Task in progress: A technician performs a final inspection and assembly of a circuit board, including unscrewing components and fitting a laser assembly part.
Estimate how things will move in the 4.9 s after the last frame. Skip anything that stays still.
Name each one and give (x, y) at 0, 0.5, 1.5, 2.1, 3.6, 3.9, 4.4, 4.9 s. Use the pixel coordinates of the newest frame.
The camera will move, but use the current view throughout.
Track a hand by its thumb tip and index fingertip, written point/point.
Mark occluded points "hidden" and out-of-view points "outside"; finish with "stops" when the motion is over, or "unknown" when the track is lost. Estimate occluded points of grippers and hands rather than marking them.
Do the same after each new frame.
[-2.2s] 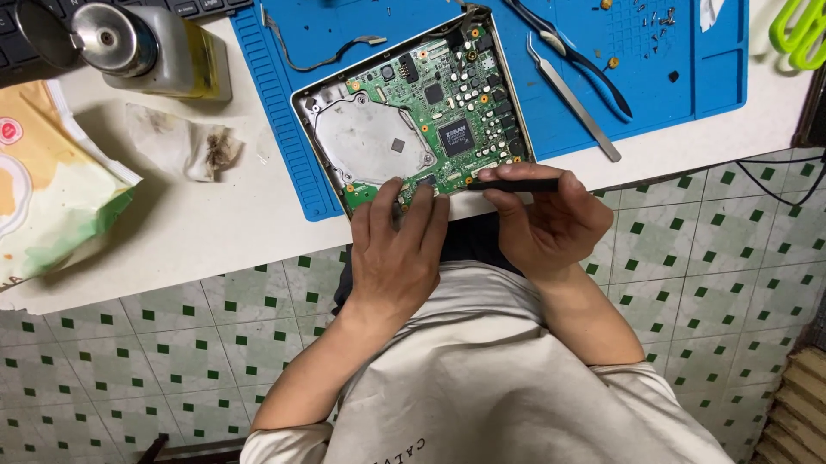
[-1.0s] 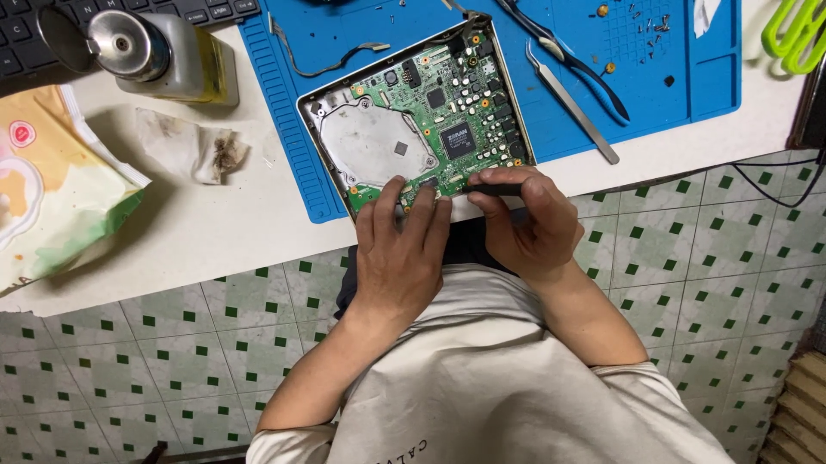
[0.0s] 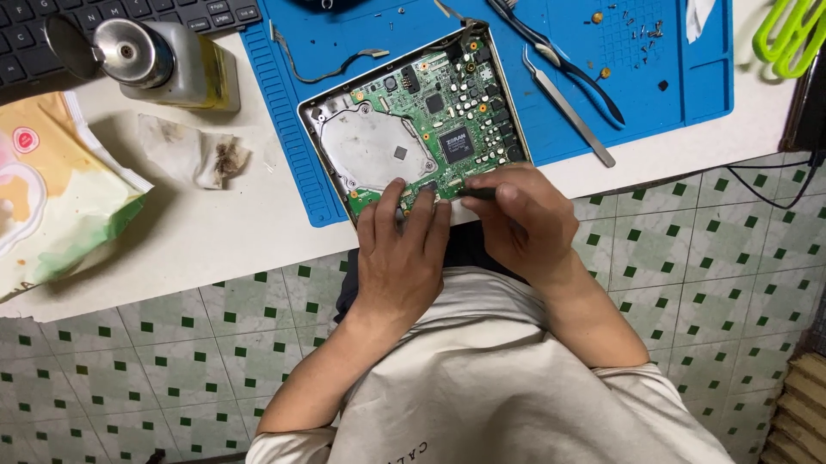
black precision screwdriver: (485, 193) (502, 190) (585, 167) (598, 151) (599, 158) stops
left hand: (437, 222)/(446, 203) (440, 223)/(445, 203) (444, 211)/(453, 205) (451, 190)/(453, 201) (459, 198)/(442, 203) (458, 200)/(450, 201) (455, 203)/(444, 199) (446, 205)/(439, 202)
right hand: (472, 196)/(495, 182) (482, 198)/(536, 174) (563, 171)/(657, 147) (576, 154)/(668, 126) (576, 168)/(662, 136) (583, 167)/(667, 129) (578, 169)/(659, 130) (583, 165)/(661, 126)

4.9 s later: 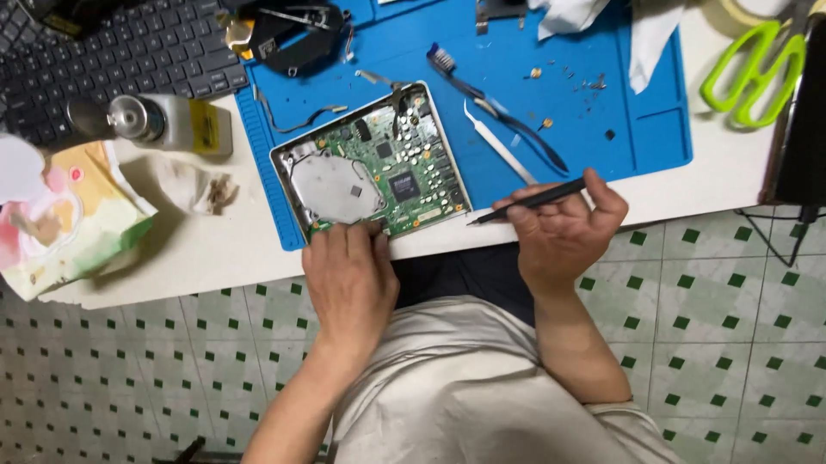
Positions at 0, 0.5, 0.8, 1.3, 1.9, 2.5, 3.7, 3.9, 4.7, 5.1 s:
metal chassis with green circuit board: (370, 177) (370, 177) (370, 177) (370, 177) (370, 177) (365, 177) (353, 141) (352, 144) (351, 148) (330, 153)
black precision screwdriver: (532, 201) (499, 206) (504, 198) (505, 201) (506, 228) (471, 231) hidden hidden hidden hidden
left hand: (384, 236)/(374, 233) (389, 236)/(393, 235) (389, 232)/(393, 232) (395, 235)/(389, 234) (400, 235)/(389, 232) (396, 238)/(379, 236) (292, 174)/(309, 177) (302, 176)/(316, 179) (301, 173)/(317, 162) (323, 167)/(334, 154)
right hand: (519, 206)/(592, 171) (485, 211)/(556, 180) (493, 199)/(559, 169) (495, 205)/(557, 173) (488, 234)/(495, 199) (463, 217)/(465, 217) (364, 237)/(319, 180) (363, 238)/(319, 186) (359, 239)/(314, 188) (357, 232)/(316, 188)

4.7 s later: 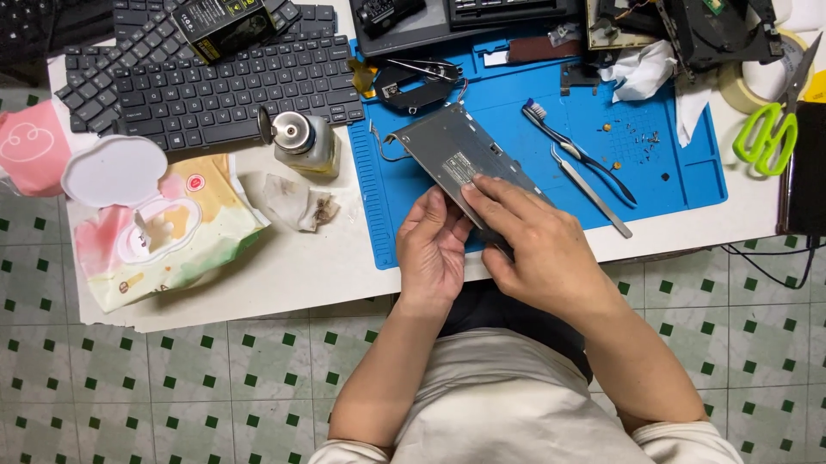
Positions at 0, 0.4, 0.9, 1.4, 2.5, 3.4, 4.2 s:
metal chassis with green circuit board: (472, 171) (477, 169) (490, 161) stops
left hand: (438, 188)/(446, 181) (459, 183)/(460, 175) (482, 167)/(480, 163) (485, 163)/(485, 157) (484, 171)/(481, 159) (483, 161)/(486, 163) (484, 167)/(487, 171)
right hand: (494, 245)/(464, 198) (512, 233)/(484, 193) (530, 212)/(501, 173) (534, 209)/(507, 167) (531, 210)/(508, 166) (532, 210)/(507, 168) (539, 208)/(511, 165)

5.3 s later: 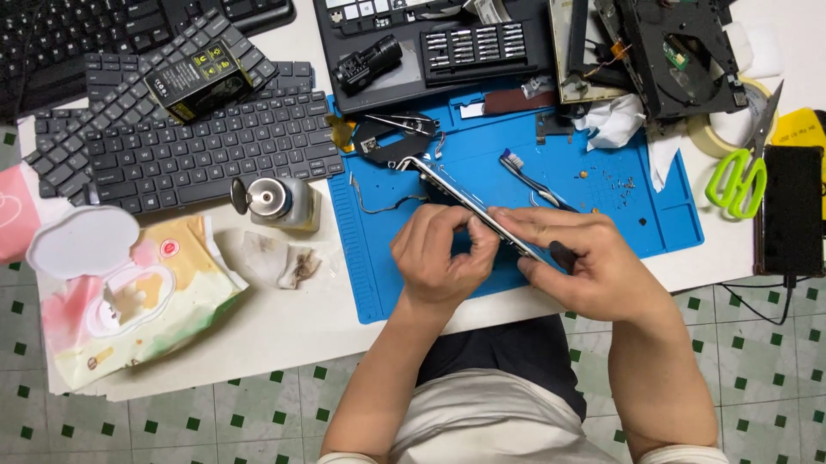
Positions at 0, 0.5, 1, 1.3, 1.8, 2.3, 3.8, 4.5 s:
metal chassis with green circuit board: (475, 211) (497, 194) (495, 202) (496, 203) (488, 195) (491, 205) stops
black precision screwdriver: (563, 255) (592, 217) (586, 223) (583, 229) (585, 226) (584, 237) (547, 291) (534, 287)
left hand: (468, 215)/(472, 219) (468, 195)/(469, 181) (458, 203)/(503, 182) (487, 195)/(484, 193) (501, 204)/(485, 195) (497, 212)/(481, 202) (477, 207)/(466, 210) (484, 213)/(468, 210)
right hand: (522, 262)/(493, 220) (543, 235)/(524, 195) (534, 240)/(515, 204) (531, 245)/(512, 205) (531, 243)/(513, 200) (525, 256)/(508, 209) (531, 283)/(537, 282) (517, 278)/(522, 276)

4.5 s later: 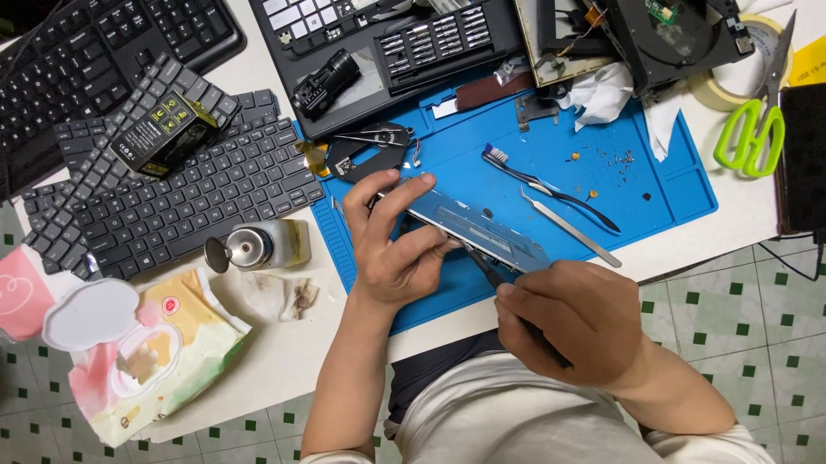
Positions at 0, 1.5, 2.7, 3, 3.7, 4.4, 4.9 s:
black precision screwdriver: (519, 309) (519, 291) (521, 302) (518, 311) (531, 285) stops
right hand: (501, 301)/(505, 300) (492, 291)/(501, 286) (501, 288)/(501, 289) (492, 295)/(498, 294) (509, 269)/(505, 275) (509, 268)/(506, 272) (512, 265)/(510, 269)

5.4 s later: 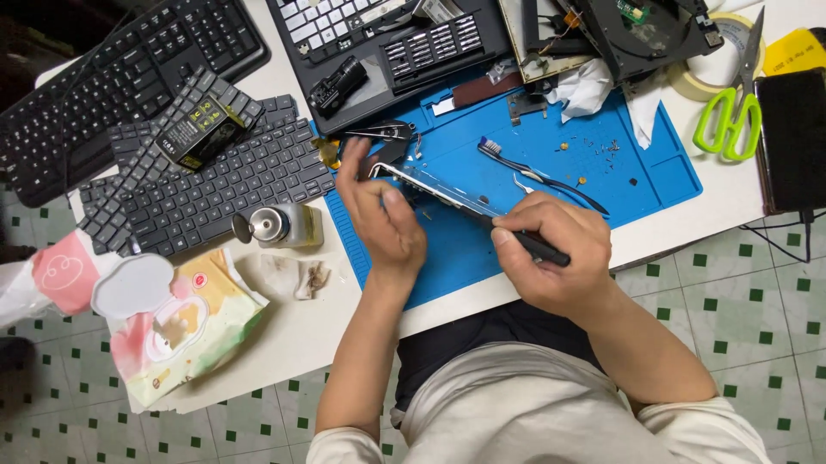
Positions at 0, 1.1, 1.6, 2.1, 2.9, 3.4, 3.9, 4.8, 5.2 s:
metal chassis with green circuit board: (449, 196) (477, 197) (524, 208) (481, 248) (473, 263) (479, 247) (475, 245) (520, 259) (627, 233)
black precision screwdriver: (521, 240) (551, 192) (581, 197) (577, 276) (549, 302) (541, 303) (531, 306) (563, 328) (635, 321)
left hand: (388, 194)/(394, 201) (418, 163)/(421, 171) (487, 116)/(476, 125) (405, 254)/(404, 264) (430, 257)/(423, 268) (452, 230)/(448, 236) (460, 216)/(456, 220) (413, 181)/(411, 179) (398, 183)/(400, 179)
right hand: (497, 223)/(497, 230) (521, 194)/(519, 177) (538, 187)/(553, 203) (545, 255)/(543, 274) (511, 289)/(514, 315) (504, 291)/(533, 313) (497, 293)/(505, 335) (536, 311)/(549, 352) (628, 292)/(636, 334)

